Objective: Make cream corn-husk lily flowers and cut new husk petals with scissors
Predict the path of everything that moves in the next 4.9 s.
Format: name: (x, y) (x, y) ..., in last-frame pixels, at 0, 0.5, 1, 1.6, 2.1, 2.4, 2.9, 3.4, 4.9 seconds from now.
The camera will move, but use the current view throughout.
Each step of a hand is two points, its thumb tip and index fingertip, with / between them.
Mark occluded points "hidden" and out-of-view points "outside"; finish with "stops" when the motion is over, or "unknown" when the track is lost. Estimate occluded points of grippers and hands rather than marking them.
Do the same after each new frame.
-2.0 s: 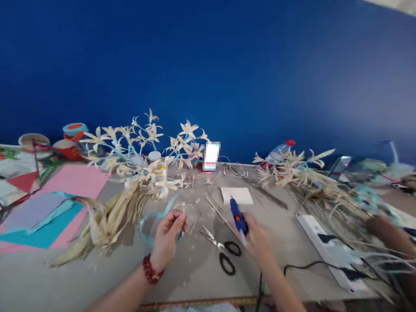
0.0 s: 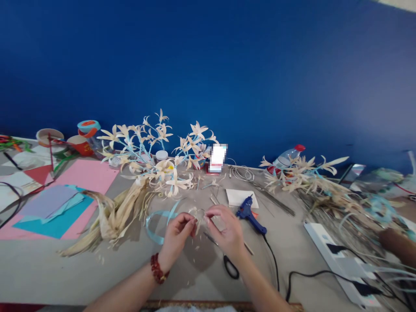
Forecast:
cream corn-husk lily flower: (195, 213) (194, 214) (194, 215) (194, 214) (195, 215) (195, 215) (195, 215) (196, 216) (201, 226)
left hand: (195, 220)/(195, 225) (196, 220)/(195, 225) (196, 220)/(195, 225) (195, 220)/(195, 225) (195, 221)/(195, 226) (195, 220)/(195, 226) (195, 220)/(195, 225) (195, 221)/(195, 226) (197, 229)/(199, 239)
right hand: (209, 218)/(207, 217) (205, 216)/(202, 216) (203, 216)/(200, 215) (202, 216)/(198, 213) (205, 217)/(202, 214) (204, 217)/(202, 215) (203, 217)/(202, 215) (205, 217)/(203, 213) (209, 233)/(205, 226)

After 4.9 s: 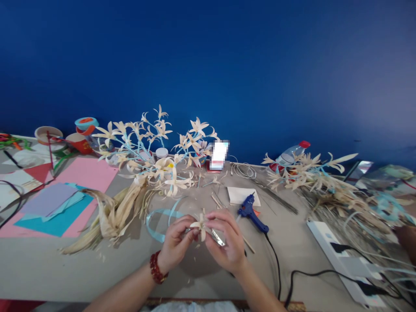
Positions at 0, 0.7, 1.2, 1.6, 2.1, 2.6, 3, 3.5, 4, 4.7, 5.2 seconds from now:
cream corn-husk lily flower: (202, 225) (202, 226) (205, 230) (204, 230) (205, 229) (205, 229) (204, 229) (204, 231) (203, 232) (196, 229) (188, 213)
left hand: (197, 229)/(199, 238) (197, 230)/(197, 238) (198, 234)/(200, 237) (199, 234)/(200, 238) (198, 234)/(200, 239) (198, 234)/(201, 237) (197, 234)/(200, 238) (197, 234)/(201, 234) (196, 234)/(201, 233) (192, 231)/(197, 235) (190, 218)/(189, 225)
right hand: (209, 233)/(205, 226) (209, 230)/(206, 224) (207, 233)/(208, 221) (207, 234)/(208, 222) (207, 232)/(208, 222) (208, 232)/(208, 223) (207, 233)/(207, 223) (206, 234)/(206, 224) (207, 234)/(208, 219) (226, 228)/(223, 222) (214, 217)/(210, 213)

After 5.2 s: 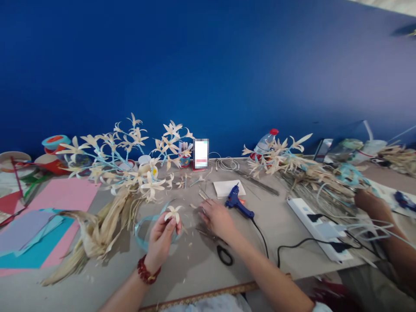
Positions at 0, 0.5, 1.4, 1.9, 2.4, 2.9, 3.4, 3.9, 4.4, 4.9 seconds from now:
blue hot glue gun: (235, 200) (235, 200) (235, 200) (237, 199) (239, 218) (208, 246) stops
cream corn-husk petal: (194, 206) (193, 212) (190, 226) (189, 225) (184, 231) hidden hidden hidden hidden hidden
left hand: (175, 218)/(175, 225) (176, 218)/(180, 219) (181, 223)/(181, 228) (181, 222)/(180, 227) (178, 223)/(179, 230) stops
right hand: (202, 213)/(198, 210) (195, 211)/(197, 216) (242, 204)/(244, 197) (240, 205)/(239, 198) (229, 223)/(225, 225) (204, 253)/(201, 242) (203, 251)/(203, 244) (205, 247)/(207, 244) stops

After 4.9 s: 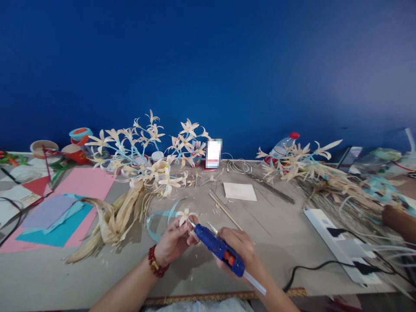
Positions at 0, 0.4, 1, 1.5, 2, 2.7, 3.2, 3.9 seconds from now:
blue hot glue gun: (219, 249) (219, 245) (248, 207) stops
cream corn-husk petal: hidden hidden (191, 233) (193, 230) (198, 233) (196, 220) stops
left hand: (189, 224)/(191, 229) (190, 224)/(191, 231) (188, 222)/(187, 228) (189, 221)/(188, 226) (193, 224)/(193, 230) (191, 226)/(191, 235) (191, 227)/(191, 234) (191, 227)/(191, 238)
right hand: (216, 251)/(218, 247) (216, 250)/(219, 246) (250, 213)/(249, 207) (233, 220)/(230, 215) (203, 234)/(198, 234) (200, 222)/(197, 224) stops

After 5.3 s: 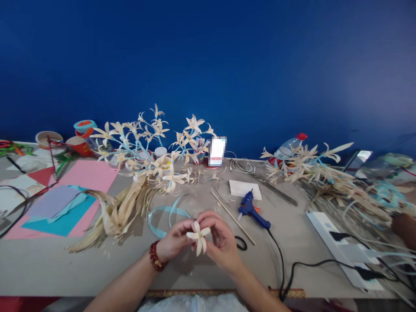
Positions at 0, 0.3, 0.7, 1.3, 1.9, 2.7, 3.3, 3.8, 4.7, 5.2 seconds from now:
cream corn-husk lily flower: (199, 236) (201, 236) (203, 238) (204, 236) (203, 234) (196, 221) (198, 225) (199, 222) (199, 210) (200, 213)
left hand: (195, 236)/(198, 235) (196, 238)/(199, 235) (198, 236)/(201, 238) (197, 237)/(201, 238) (199, 233)/(201, 236) (195, 223)/(196, 229) (194, 229)/(199, 224) (197, 224)/(200, 225) (198, 216)/(199, 219) (200, 220)/(200, 224)
right hand: (199, 240)/(199, 233) (199, 242)/(200, 232) (200, 243)/(201, 229) (202, 240)/(204, 234) (211, 238)/(209, 223) (225, 223)/(221, 230) (227, 225)/(227, 246) (219, 225)/(220, 229) (218, 212)/(217, 218) (212, 217)/(211, 215)

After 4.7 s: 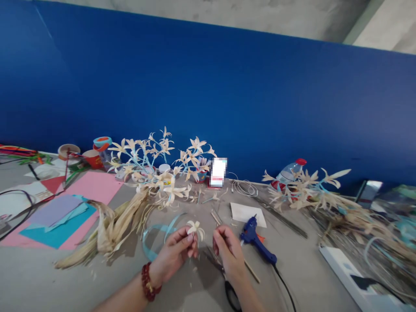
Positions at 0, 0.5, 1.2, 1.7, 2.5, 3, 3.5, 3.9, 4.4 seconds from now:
cream corn-husk lily flower: (195, 228) (196, 231) (200, 231) (199, 229) (198, 230) (196, 233) stops
left hand: (194, 235)/(195, 239) (196, 239)/(196, 244) (199, 241)/(201, 244) (201, 245)/(201, 243) (196, 236)/(196, 228) (196, 237)/(195, 231) (196, 239)/(196, 237) (195, 240)/(196, 234) (197, 241)/(195, 238)
right hand: (215, 232)/(214, 240) (208, 238)/(207, 235) (201, 243)/(201, 241) (202, 243)/(202, 240) (201, 242)/(202, 245) (198, 244)/(200, 247) (198, 245)/(199, 250) stops

